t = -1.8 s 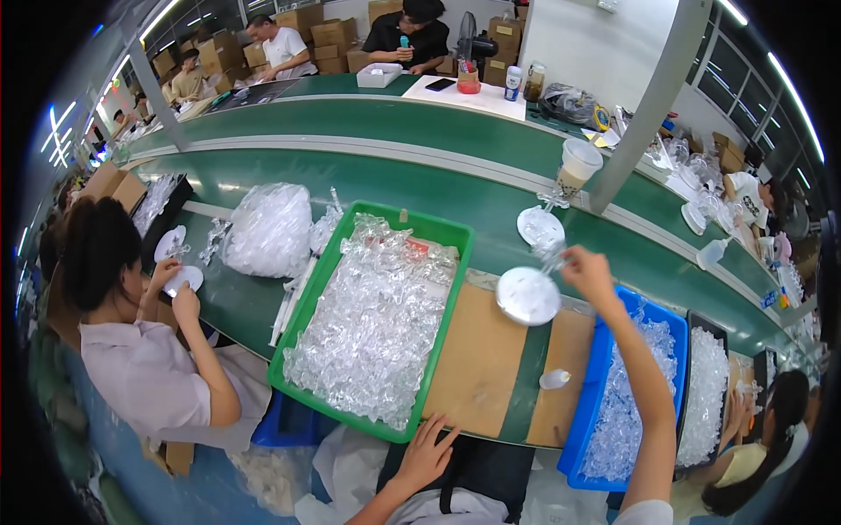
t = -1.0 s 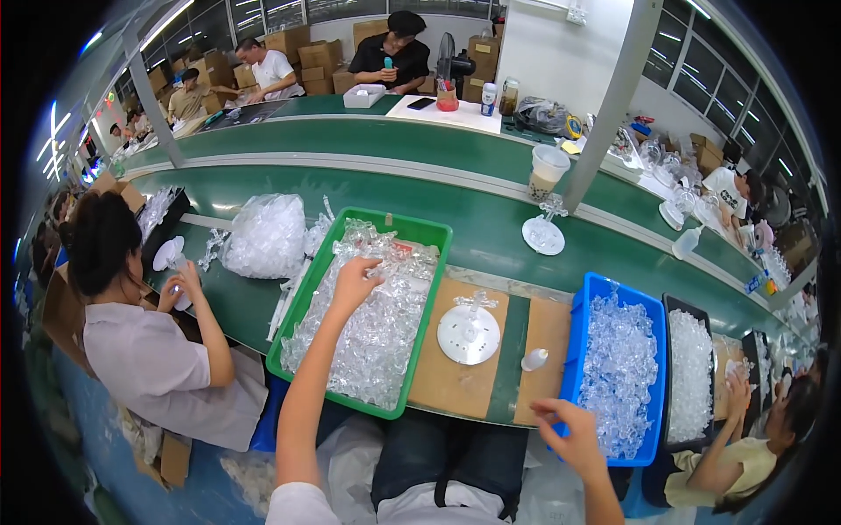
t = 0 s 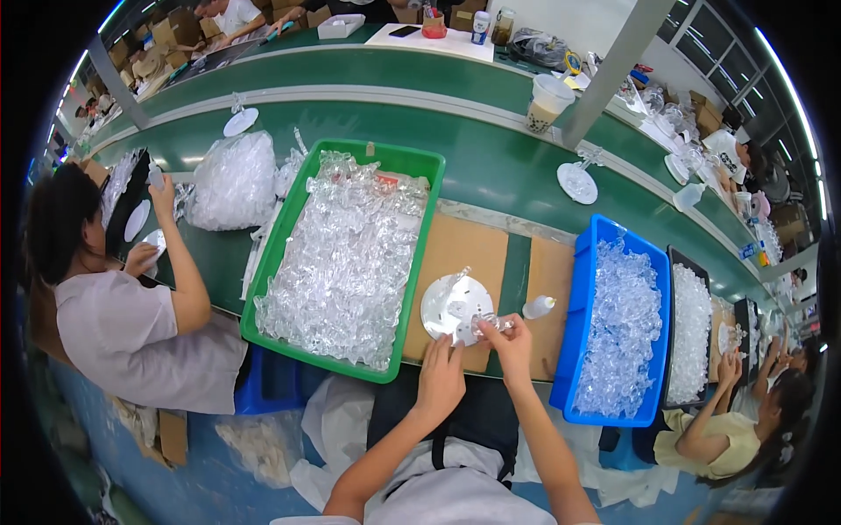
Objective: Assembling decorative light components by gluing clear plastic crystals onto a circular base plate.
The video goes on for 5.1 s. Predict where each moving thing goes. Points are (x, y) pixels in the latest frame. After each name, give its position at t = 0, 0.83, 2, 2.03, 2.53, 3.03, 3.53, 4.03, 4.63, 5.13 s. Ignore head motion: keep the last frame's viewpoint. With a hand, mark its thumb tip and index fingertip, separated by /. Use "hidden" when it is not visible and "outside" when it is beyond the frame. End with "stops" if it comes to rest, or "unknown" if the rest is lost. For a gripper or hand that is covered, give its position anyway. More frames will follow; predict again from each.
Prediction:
white round base plate with clear upright ornament: (456, 308) (456, 308) (456, 308) (456, 308) (456, 308) (456, 308) (456, 308) (456, 308) (501, 315) (510, 309)
small glue squeeze bottle: (537, 307) (537, 307) (537, 307) (537, 307) (537, 307) (537, 307) (537, 307) (537, 307) (541, 306) (487, 371)
large clear plastic crystal: (484, 325) (442, 321) (442, 318) (442, 318) (442, 318) (442, 318) (442, 318) (442, 318) hidden hidden
small clear plastic crystal: hidden hidden hidden hidden hidden (604, 337) (468, 331) stops
left hand: (454, 362)/(457, 340) (450, 369)/(452, 341) (453, 367)/(456, 340) (453, 367)/(457, 340) (452, 366)/(457, 341) (455, 367)/(459, 341) (454, 365)/(456, 342) (449, 366)/(450, 343) (451, 342)/(454, 324) (446, 342)/(448, 323)
right hand: (484, 323)/(489, 321) (438, 322)/(456, 318) (617, 325)/(623, 313) (616, 325)/(621, 313) (589, 356)/(592, 330) (603, 340)/(603, 333) (484, 337)/(481, 322) (471, 335)/(466, 326) (523, 307)/(551, 297) (474, 381)/(487, 363)

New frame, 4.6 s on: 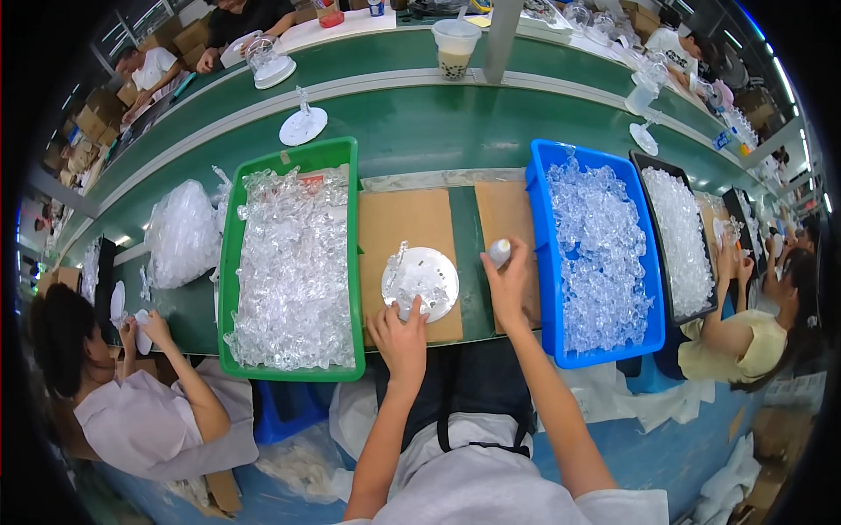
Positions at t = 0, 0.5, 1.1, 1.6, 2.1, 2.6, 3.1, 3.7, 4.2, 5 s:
white round base plate with clear upright ornament: (419, 285) (416, 284) (418, 284) (419, 283) (419, 284) (418, 285) (420, 283) (423, 282) (421, 283) (391, 286)
small glue squeeze bottle: (498, 253) (461, 337) (454, 335) (460, 331) (458, 334) (448, 348) (429, 338) (426, 336) (486, 255) (478, 260)
left hand: (421, 317)/(416, 299) (415, 319)/(410, 300) (415, 320)/(411, 301) (417, 321)/(411, 301) (418, 321)/(411, 301) (410, 328)/(401, 308) (400, 302)/(391, 287) (397, 302)/(388, 289) (400, 305)/(392, 287) (420, 346)/(404, 322)
right hand: (482, 260)/(508, 241) (454, 350)/(462, 328) (445, 345)/(454, 327) (452, 339)/(461, 323) (448, 343)/(459, 327) (434, 354)/(452, 339) (416, 343)/(435, 331) (417, 344)/(432, 329) (470, 264)/(492, 243) (408, 298)/(418, 293)

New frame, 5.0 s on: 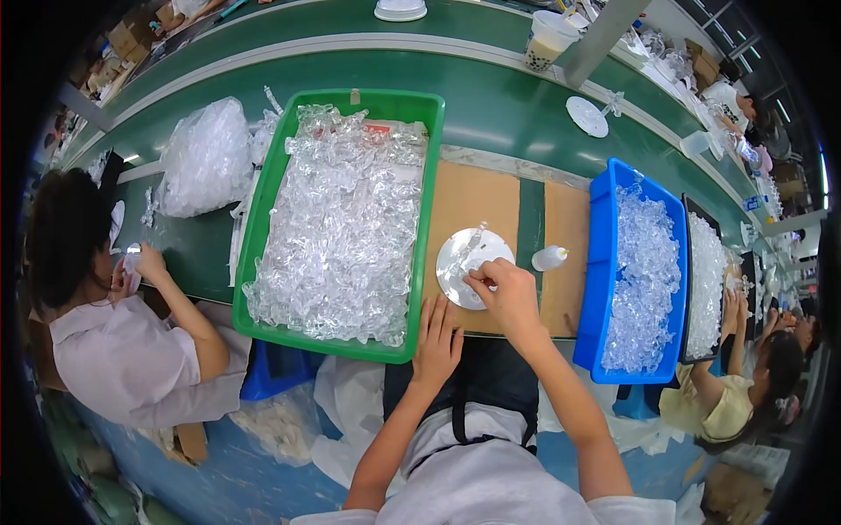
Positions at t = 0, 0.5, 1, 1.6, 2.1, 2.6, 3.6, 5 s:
white round base plate with clear upright ornament: (474, 268) (541, 236) (616, 99) (668, 183) stops
white round base plate with clear upright ornament: (587, 117) (587, 117) (587, 117) (623, 143) (535, 172) (474, 250) (474, 250) (465, 261)
large clear plastic crystal: hidden hidden hidden hidden hidden (330, 236) (488, 287) (450, 280)
left hand: (458, 330)/(449, 303) (448, 330)/(441, 303) (437, 337)/(430, 310) (436, 346)/(429, 321) (408, 316)/(408, 298) (336, 250)/(330, 225) (463, 306)/(464, 279) (473, 324)/(467, 296)
right hand: (467, 279)/(478, 277) (476, 244)/(459, 212) (500, 156)/(499, 149) (650, 140)/(650, 143) (591, 144)/(585, 134) (533, 239)/(521, 210) (502, 282)/(497, 280) (454, 275)/(467, 271)

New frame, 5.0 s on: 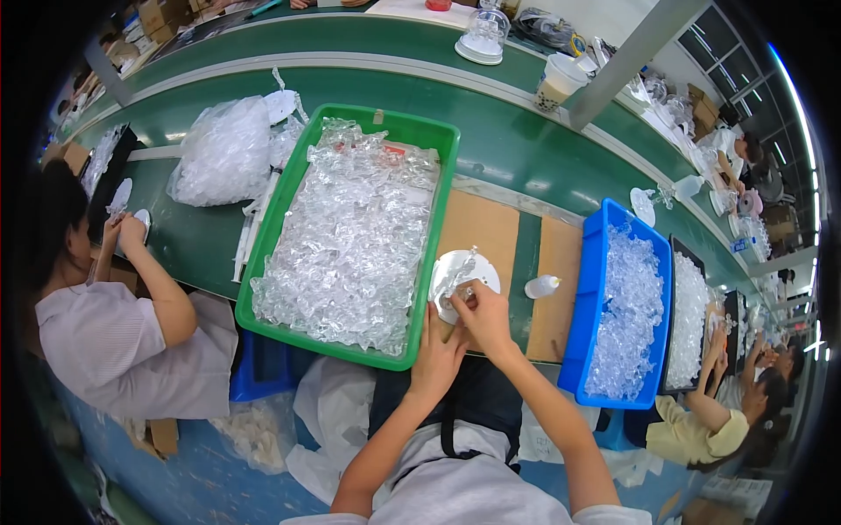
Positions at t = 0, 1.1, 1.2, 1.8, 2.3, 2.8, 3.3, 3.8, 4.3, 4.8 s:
white round base plate with clear upright ornament: (277, 106) (277, 106) (277, 106) (277, 106) (277, 106) (277, 106) (277, 106) (465, 126) (518, 244) (518, 244)
left hand: (465, 344)/(463, 317) (462, 345)/(462, 323) (461, 345)/(463, 321) (461, 340)/(460, 316) (459, 345)/(461, 321) (464, 341)/(460, 317) (467, 351)/(454, 319) (449, 356)/(442, 325) (445, 347)/(442, 318) (454, 348)/(449, 321)
right hand: (452, 296)/(464, 293) (448, 300)/(462, 295) (451, 301)/(464, 295) (473, 295)/(475, 295) (457, 296)/(471, 293) (449, 299)/(465, 294) (479, 210)/(492, 199) (480, 116)/(482, 119) (629, 264)/(635, 249) (627, 298)/(635, 293)

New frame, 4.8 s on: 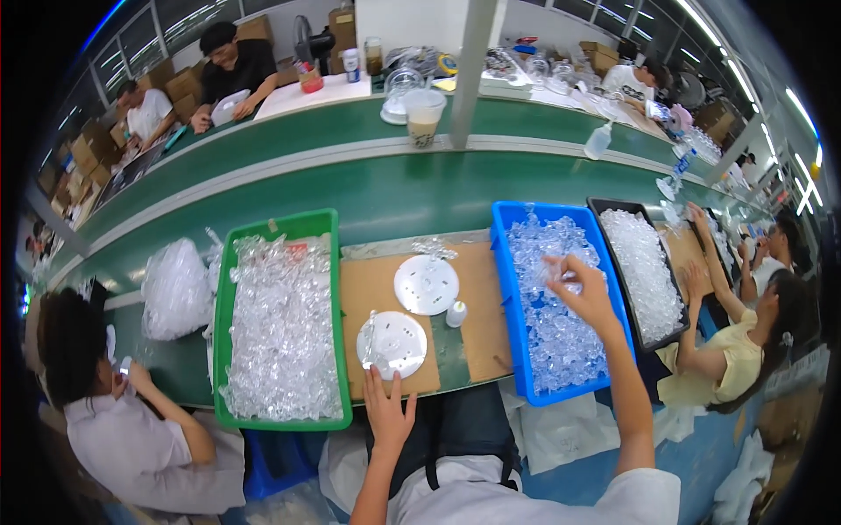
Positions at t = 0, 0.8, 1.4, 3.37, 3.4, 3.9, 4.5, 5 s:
small glue squeeze bottle: (456, 315) (456, 315) (456, 315) (442, 380) (442, 380) (443, 380) (448, 389) (416, 391)
small clear plastic crystal: (553, 272) (408, 358) (405, 359) (406, 357) (406, 358) (406, 357) (402, 356) hidden
left hand: (412, 394)/(397, 372) (415, 393)/(405, 371) (412, 390)/(402, 368) (398, 376)/(393, 359) (399, 376)/(393, 359) (399, 376)/(393, 359) (404, 372)/(394, 355) (389, 357)/(379, 342)
right hand: (547, 286)/(555, 277) (413, 347)/(431, 346) (410, 350)/(428, 342) (438, 389)/(445, 376) (439, 388)/(446, 374) (439, 388)/(446, 374) (442, 398)/(454, 385) (410, 399)/(426, 388)

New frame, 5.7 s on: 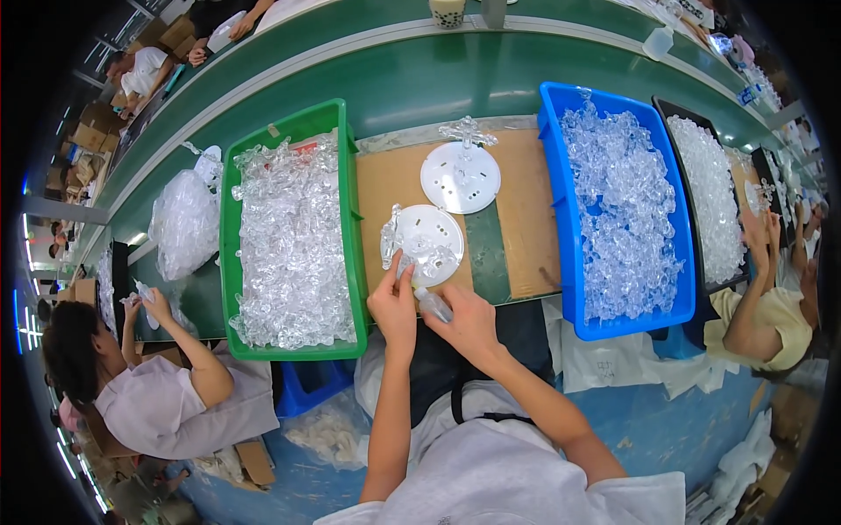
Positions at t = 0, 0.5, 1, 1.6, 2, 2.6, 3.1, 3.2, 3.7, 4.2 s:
white round base plate with clear upright ornament: (426, 244) (423, 243) (429, 241) (379, 237) (436, 48) (340, 24) stops
white round base plate with clear upright ornament: (460, 177) (460, 177) (460, 177) (460, 177) (460, 177) (445, 192) (427, 213) (414, 224) (395, 225) (395, 225)
small glue squeeze bottle: (434, 304) (506, 239) (517, 230) (505, 237) stops
large clear plastic crystal: hidden hidden hidden hidden hidden hidden (312, 155) (309, 157) (351, 174) (420, 288)
left hand: (408, 268)/(399, 252) (409, 270)/(400, 253) (428, 300)/(415, 283) (437, 320)/(428, 298) (441, 321)/(434, 300) (441, 320)/(432, 299) (451, 276)/(437, 249) (451, 286)/(437, 258) (437, 281)/(421, 253) (402, 274)/(425, 262)
right hand: (428, 312)/(444, 300) (493, 253)/(513, 234) (506, 253)/(529, 224) (419, 198)/(399, 199) (466, 27)/(461, 19) (458, 163)/(441, 158) (323, 159)/(325, 150) (324, 163)/(324, 152) (355, 167)/(343, 152) (444, 312)/(409, 284)

